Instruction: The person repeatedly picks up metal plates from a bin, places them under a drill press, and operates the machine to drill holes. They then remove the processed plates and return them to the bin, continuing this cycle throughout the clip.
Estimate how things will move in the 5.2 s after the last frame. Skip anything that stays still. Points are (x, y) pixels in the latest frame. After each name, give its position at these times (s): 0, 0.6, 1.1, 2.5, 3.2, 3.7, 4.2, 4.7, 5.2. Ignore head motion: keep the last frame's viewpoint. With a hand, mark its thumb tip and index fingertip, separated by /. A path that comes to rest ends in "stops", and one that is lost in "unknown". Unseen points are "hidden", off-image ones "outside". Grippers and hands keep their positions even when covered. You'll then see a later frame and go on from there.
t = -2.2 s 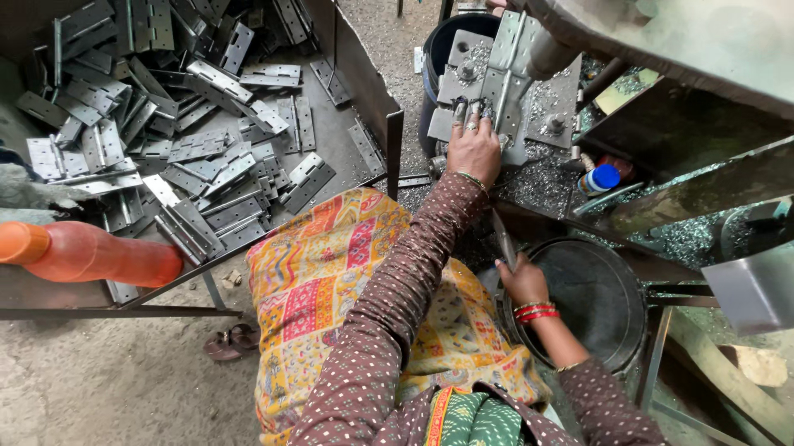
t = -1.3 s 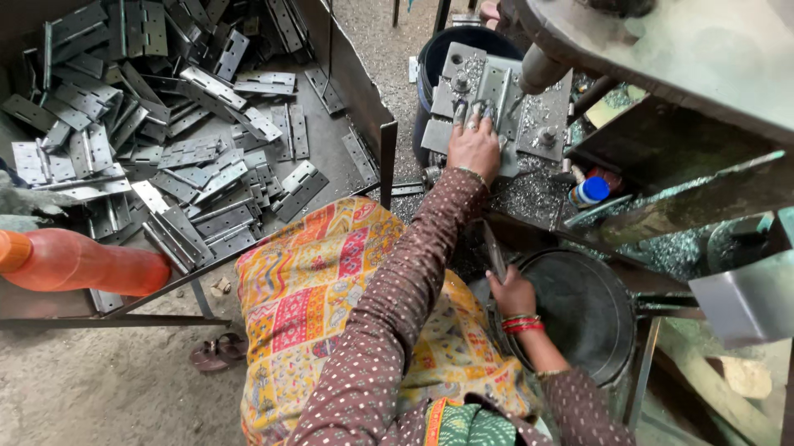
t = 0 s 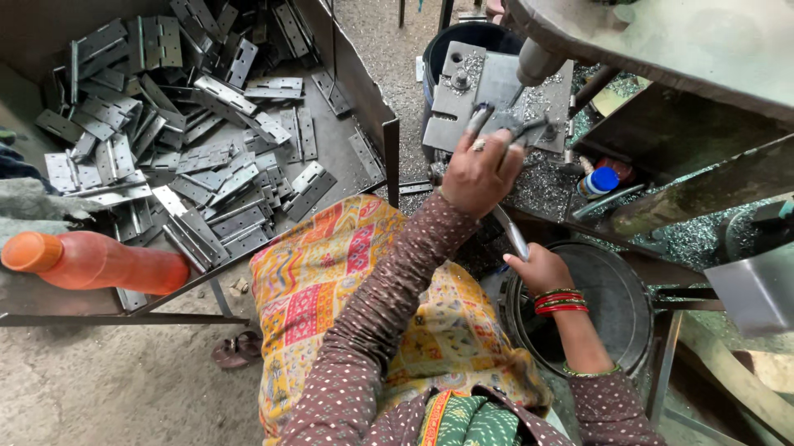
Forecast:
steel drill press lever: (511, 232) (511, 232) (502, 246) (504, 245) (539, 229) (533, 231) (515, 233) (509, 235) (509, 231)
steel hinge: (512, 126) (494, 133) (494, 124) (503, 76) stops
steel hinge: hidden hidden hidden hidden (241, 171) (261, 136) (395, 123) (466, 119) (496, 125)
left hand: (519, 155)/(513, 149) (497, 166)/(486, 148) (490, 160)/(483, 146) (496, 124)/(494, 125) (239, 174)/(240, 158) (236, 147)/(235, 130) (380, 106)/(362, 94) (475, 129)/(443, 95) (496, 151)/(484, 137)
right hand: (507, 257)/(526, 264) (507, 257)/(525, 266) (492, 266)/(509, 268) (499, 263)/(518, 270) (533, 255)/(553, 269) (527, 256)/(546, 271) (509, 256)/(528, 268) stops

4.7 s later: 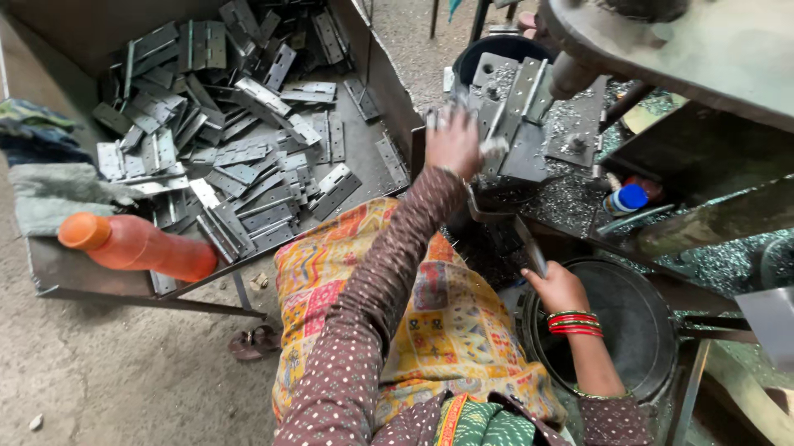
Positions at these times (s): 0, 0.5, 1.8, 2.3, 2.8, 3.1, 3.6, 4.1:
steel hinge: (494, 130) (523, 137) (531, 106) (534, 90) (523, 179) (496, 140) (523, 150) (524, 135)
left hand: (502, 140)/(472, 105) (522, 162)/(511, 149) (515, 153)/(516, 144) (522, 138)/(514, 138) (522, 199)/(523, 192) (525, 152)/(528, 137) (537, 180)/(513, 158) (520, 163)/(512, 150)

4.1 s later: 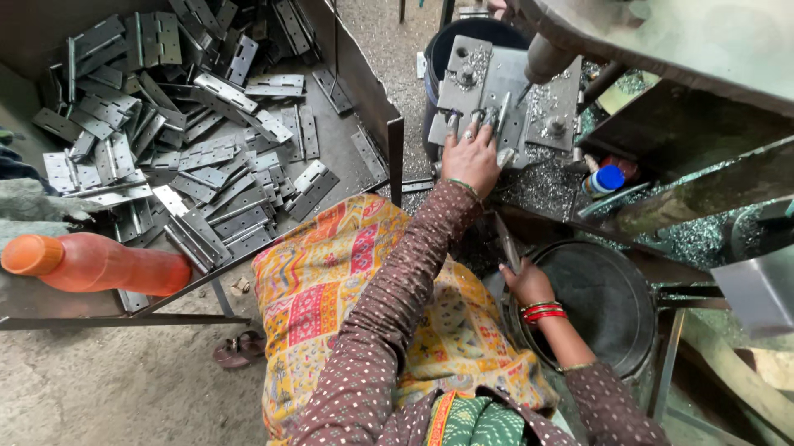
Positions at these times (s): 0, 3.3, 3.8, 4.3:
steel drill press lever: (506, 243) (561, 209) (534, 208) (524, 213)
steel hinge: (501, 121) (511, 62) stops
steel hinge: hidden (253, 184) (404, 158) (499, 131)
left hand: (499, 150)/(490, 137) (289, 191)/(274, 171) (410, 186)/(418, 172) (496, 165)/(492, 154)

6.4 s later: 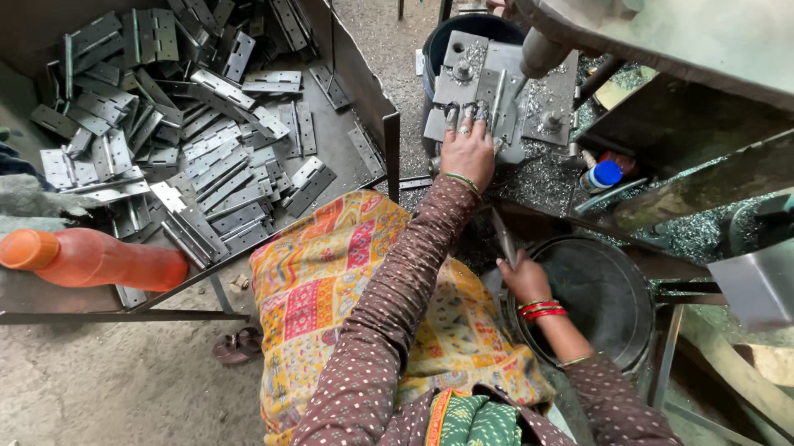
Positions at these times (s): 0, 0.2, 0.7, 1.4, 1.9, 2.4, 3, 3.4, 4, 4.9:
steel drill press lever: (502, 237) (514, 227) (515, 227) (514, 229) (513, 226) (514, 228) (504, 241) stops
steel hinge: (496, 102) (505, 87) (504, 73) (497, 166) (468, 123) (499, 118) (497, 120) (500, 101) (505, 85) (506, 66)
left hand: (487, 142)/(484, 135) (495, 130)/(493, 126) (491, 118)/(489, 117) (492, 184)/(491, 172) (507, 137)/(504, 121) (501, 158)/(489, 148) (485, 160)/(482, 152) (489, 141)/(486, 135) (495, 136)/(493, 131) (497, 126)/(495, 128)

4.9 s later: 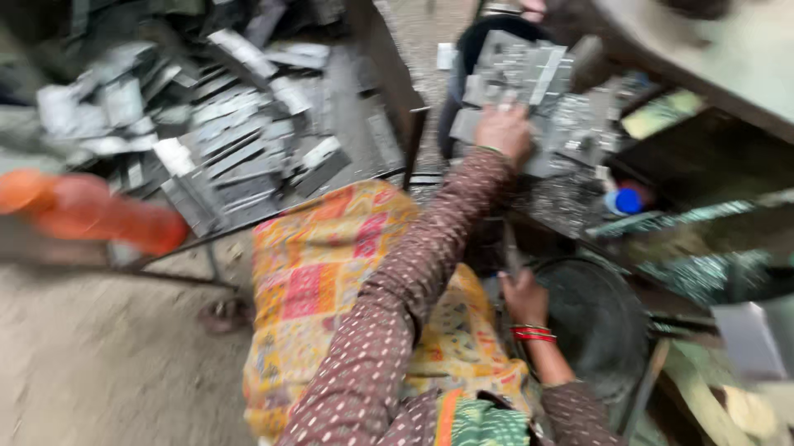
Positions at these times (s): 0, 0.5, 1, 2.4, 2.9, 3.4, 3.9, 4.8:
steel drill press lever: (511, 251) (545, 240) (567, 248) (526, 244) (518, 241) (522, 236) (504, 250) (504, 252)
steel hinge: hidden hidden (229, 121) (288, 118) (487, 151) (520, 135) (522, 127) (536, 96)
left hand: (523, 135)/(520, 137) (312, 157)/(294, 136) (255, 137)/(228, 109) (272, 137)/(265, 127) (489, 192)/(485, 186) (499, 170)/(498, 162) (502, 164)/(498, 156) (520, 139)/(513, 137)
right hand: (497, 270)/(516, 277) (534, 264)/(553, 278) (554, 272)/(571, 285) (516, 267)/(530, 279) (509, 263)/(523, 271) (510, 260)/(530, 271) (497, 271)/(514, 272) (499, 269)/(518, 278)

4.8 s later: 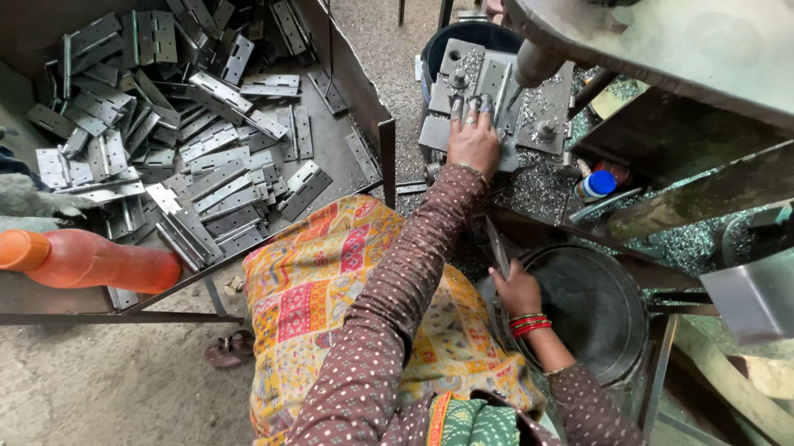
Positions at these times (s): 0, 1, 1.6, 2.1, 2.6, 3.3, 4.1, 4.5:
steel drill press lever: (496, 248) (496, 245) (509, 232) (508, 230) (509, 231) (506, 237) (504, 238) (503, 248)
steel hinge: (500, 94) (502, 74) (489, 169) (453, 126) (492, 131) (493, 109) (502, 93) (503, 77)
left hand: (491, 136)/(485, 136) (486, 116)/(484, 121) (479, 195)/(481, 181) (485, 144)/(493, 121) (494, 159)/(486, 145) (486, 138)/(483, 127) (482, 144)/(485, 135) (491, 135)/(491, 129)

